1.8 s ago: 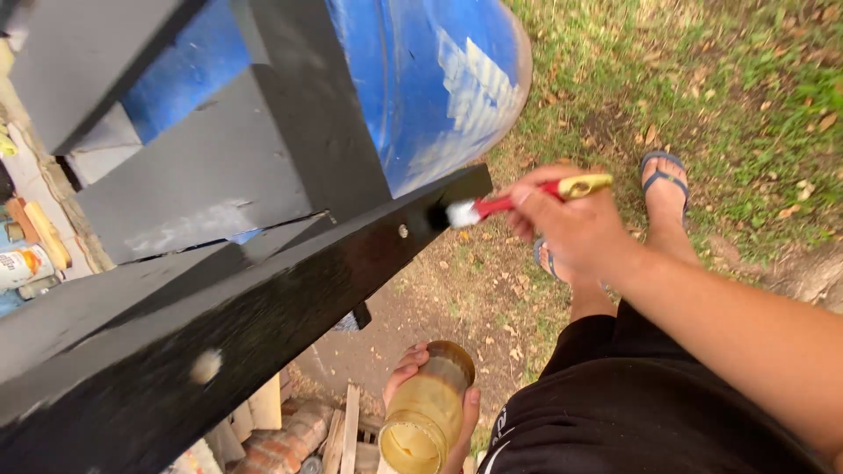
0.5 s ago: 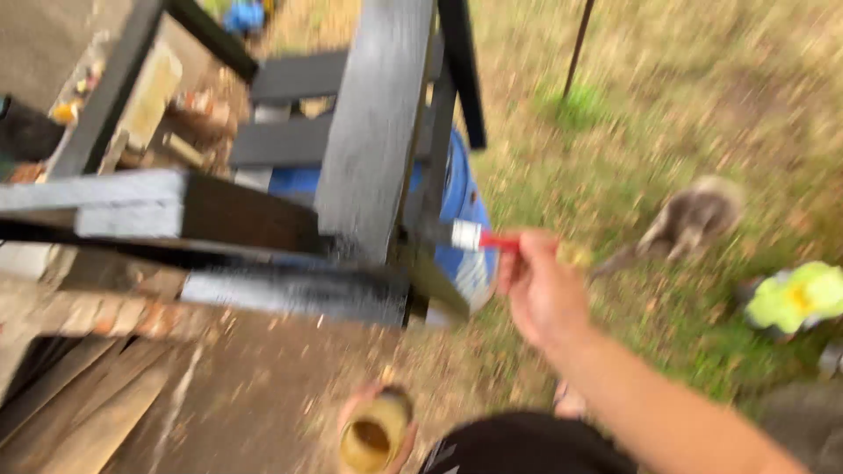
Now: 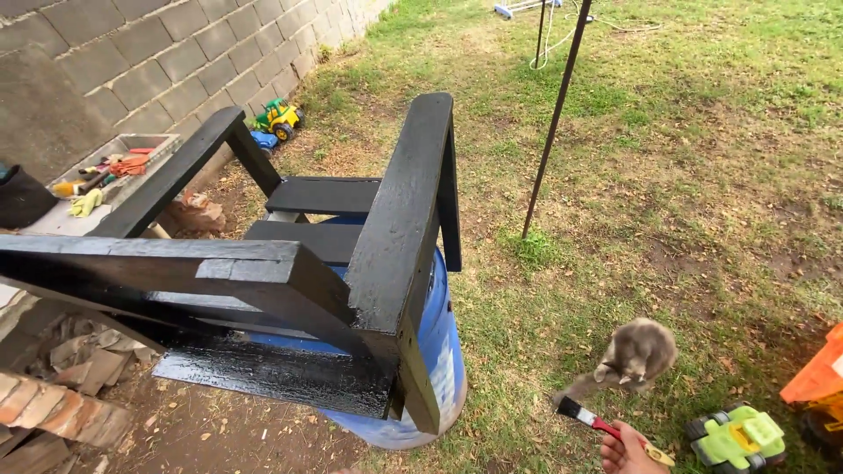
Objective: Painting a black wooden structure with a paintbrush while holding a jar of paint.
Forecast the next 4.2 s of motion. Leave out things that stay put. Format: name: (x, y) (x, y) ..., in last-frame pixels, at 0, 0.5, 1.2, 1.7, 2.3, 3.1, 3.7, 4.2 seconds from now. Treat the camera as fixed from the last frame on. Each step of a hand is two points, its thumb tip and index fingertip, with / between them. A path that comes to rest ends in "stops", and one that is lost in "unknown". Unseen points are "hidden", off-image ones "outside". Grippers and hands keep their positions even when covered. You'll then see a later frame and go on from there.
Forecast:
red-handled paintbrush: (609, 429) (577, 410) (473, 337) (478, 336) (468, 391) (481, 429) (475, 430) (480, 443)
right hand: (622, 421)/(612, 421) (581, 419)/(569, 419) (490, 331)/(488, 340) (492, 331)/(496, 338) (477, 386)/(474, 388) (487, 428)/(487, 429) (478, 426)/(478, 431) (484, 439)/(484, 441)

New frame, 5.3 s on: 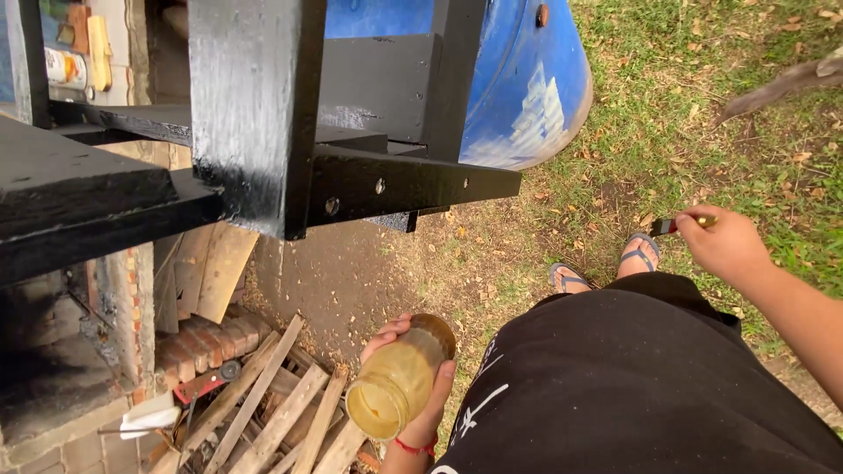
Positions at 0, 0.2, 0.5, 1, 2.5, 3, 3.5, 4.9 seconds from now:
red-handled paintbrush: (681, 222) (650, 218) (485, 280) (442, 273) outside outside outside outside
glass jar of varnish: (400, 377) (382, 380) (357, 382) (329, 379) (429, 380) (618, 211) (598, 173) outside
left hand: (450, 363)/(391, 335) (429, 372)/(376, 337) (404, 376)/(353, 343) (375, 374)/(328, 342) (484, 360)/(419, 324) (689, 173)/(576, 165) (645, 153)/(547, 138) outside
right hand: (680, 216)/(677, 218) (658, 220)/(647, 212) (511, 325)/(496, 301) (470, 314)/(453, 293) outside outside outside outside

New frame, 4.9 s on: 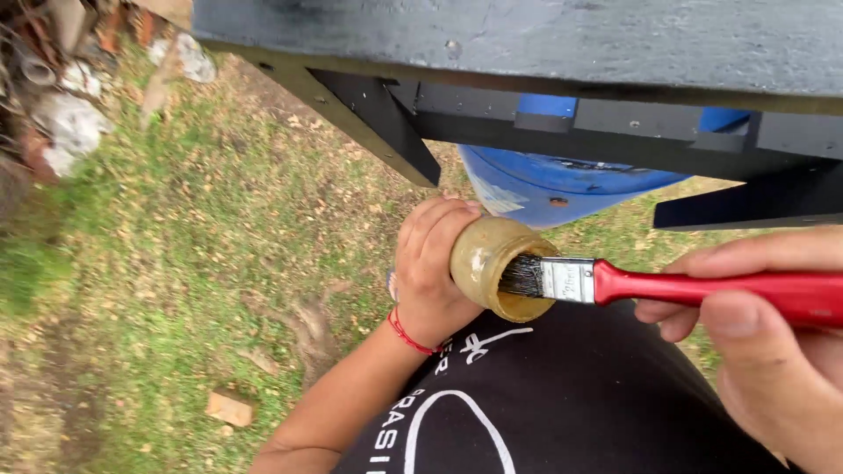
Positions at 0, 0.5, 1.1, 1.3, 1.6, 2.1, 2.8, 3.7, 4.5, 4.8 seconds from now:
red-handled paintbrush: (665, 287) (540, 280) (511, 147) (444, 98) (471, 95) (424, 81) (488, 101) (464, 145) (422, 160) (406, 145)
glass jar of varnish: (502, 266) (413, 248) (365, 227) (335, 238) (311, 249) (291, 262) (283, 265) (283, 262) (263, 263) (256, 260)
left hand: (502, 249)/(477, 218) (429, 239)/(396, 198) (403, 244)/(365, 196) (376, 253)/(334, 205) (354, 259)/(317, 223) (339, 276)/(300, 236) (332, 282)/(290, 242) (330, 277)/(286, 238) (313, 274)/(270, 239) (306, 270)/(251, 234)
right hand: (705, 294)/(687, 261) (576, 270)/(567, 262) (556, 147)/(524, 140) (486, 97)/(464, 98) (495, 92)/(477, 96) (458, 76)/(442, 75) (504, 97)/(502, 85) (469, 135)/(461, 137) (427, 180)/(427, 180) (402, 171)/(410, 165)

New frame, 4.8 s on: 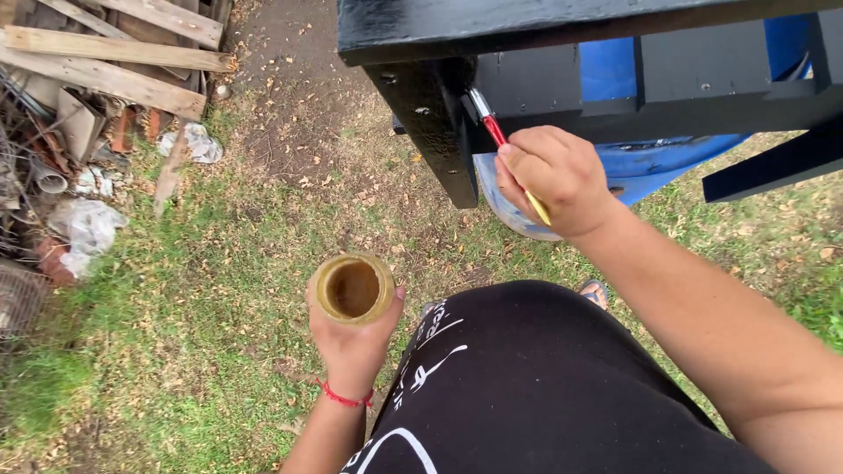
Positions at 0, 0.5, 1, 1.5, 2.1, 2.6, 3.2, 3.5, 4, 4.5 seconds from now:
red-handled paintbrush: (498, 136) (490, 139) (494, 118) (502, 161) (497, 152) (507, 185) (500, 165) (530, 175) (524, 145) (527, 123)
glass jar of varnish: (353, 288) (342, 283) (337, 282) (335, 292) (336, 290) (338, 296) (344, 299) (340, 304) (359, 293) (379, 293)
left hand: (404, 290)/(343, 262) (387, 288)/(331, 256) (382, 287)/(329, 260) (379, 294)/(324, 266) (381, 292)/(327, 266) (387, 298)/(331, 270) (399, 297)/(341, 271) (398, 300)/(339, 277) (411, 297)/(364, 269) (426, 298)/(375, 260)
right hand: (498, 162)/(504, 156) (490, 161)/(493, 156) (498, 138)/(497, 135) (507, 176)/(513, 174) (502, 179)/(488, 164) (510, 191)/(498, 183) (504, 179)/(490, 171) (539, 172)/(523, 167) (534, 135)/(520, 139) (539, 115)/(521, 116)

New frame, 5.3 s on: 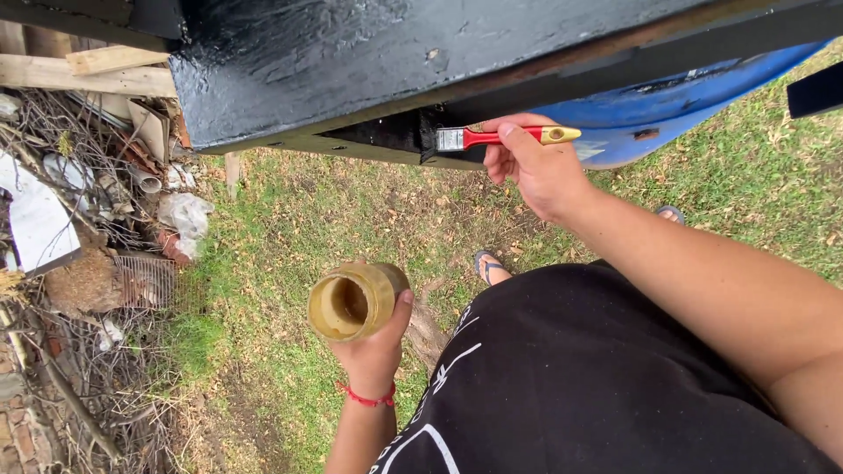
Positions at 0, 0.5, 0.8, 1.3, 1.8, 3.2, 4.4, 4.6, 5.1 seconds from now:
red-handled paintbrush: (490, 137) (475, 161) (477, 109) (438, 185) (474, 178) (491, 95) (444, 197) (478, 203) (454, 194)
glass jar of varnish: (357, 300) (349, 298) (340, 297) (336, 301) (332, 323) (328, 330) (333, 322) (332, 328) (334, 330)
left hand: (407, 300)/(346, 273) (399, 294)/(336, 268) (393, 294)/(333, 269) (388, 300)/(331, 280) (391, 311)/(324, 294) (386, 317)/(309, 299) (391, 319)/(318, 294) (388, 325)/(308, 301) (388, 325)/(313, 304)
right hand: (501, 128)/(483, 133) (477, 163)/(459, 157) (500, 104)/(472, 112) (465, 214)/(443, 200) (486, 196)/(466, 181) (501, 71)/(485, 98) (465, 224)/(446, 210) (488, 232)/(473, 219) (477, 216)/(452, 205)

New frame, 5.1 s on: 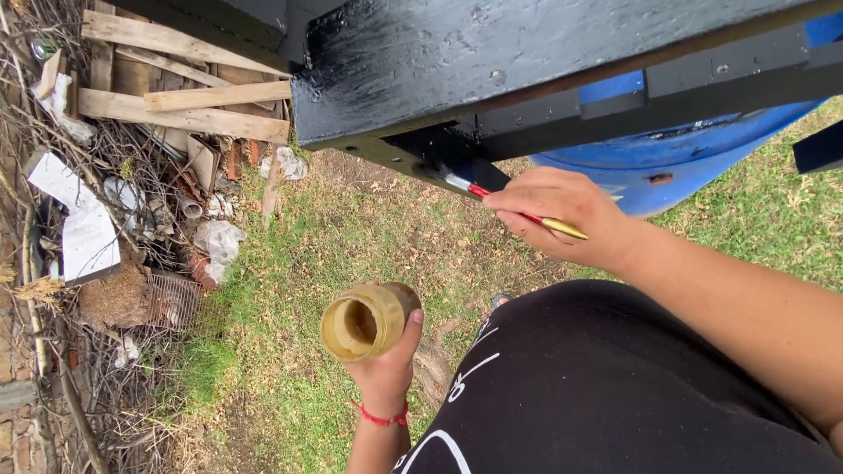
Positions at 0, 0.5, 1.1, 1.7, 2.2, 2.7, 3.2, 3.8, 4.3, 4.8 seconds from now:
red-handled paintbrush: (490, 196) (518, 184) (493, 147) (507, 157) (521, 153) (548, 161) (722, 320) (436, 350) (448, 357) (466, 292)
glass jar of varnish: (370, 320) (366, 317) (370, 309) (372, 306) (379, 304) (393, 291) (422, 282) (403, 302) (420, 313) (400, 290)
left hand: (419, 321)/(354, 295) (418, 321)/(347, 291) (421, 309)/(358, 282) (424, 304)/(358, 272) (428, 300)/(372, 269) (446, 290)/(387, 259) (438, 272)/(398, 251) (405, 288)/(380, 266) (417, 283)/(388, 276) (403, 278)/(376, 258)
right hand: (508, 217)/(488, 204) (524, 199)/(510, 189) (506, 172)/(489, 160) (516, 145)/(500, 151) (528, 139)/(513, 145) (548, 156)/(534, 159) (793, 387)/(780, 356) (420, 372)/(430, 353) (425, 360)/(432, 337) (469, 281)/(478, 279)

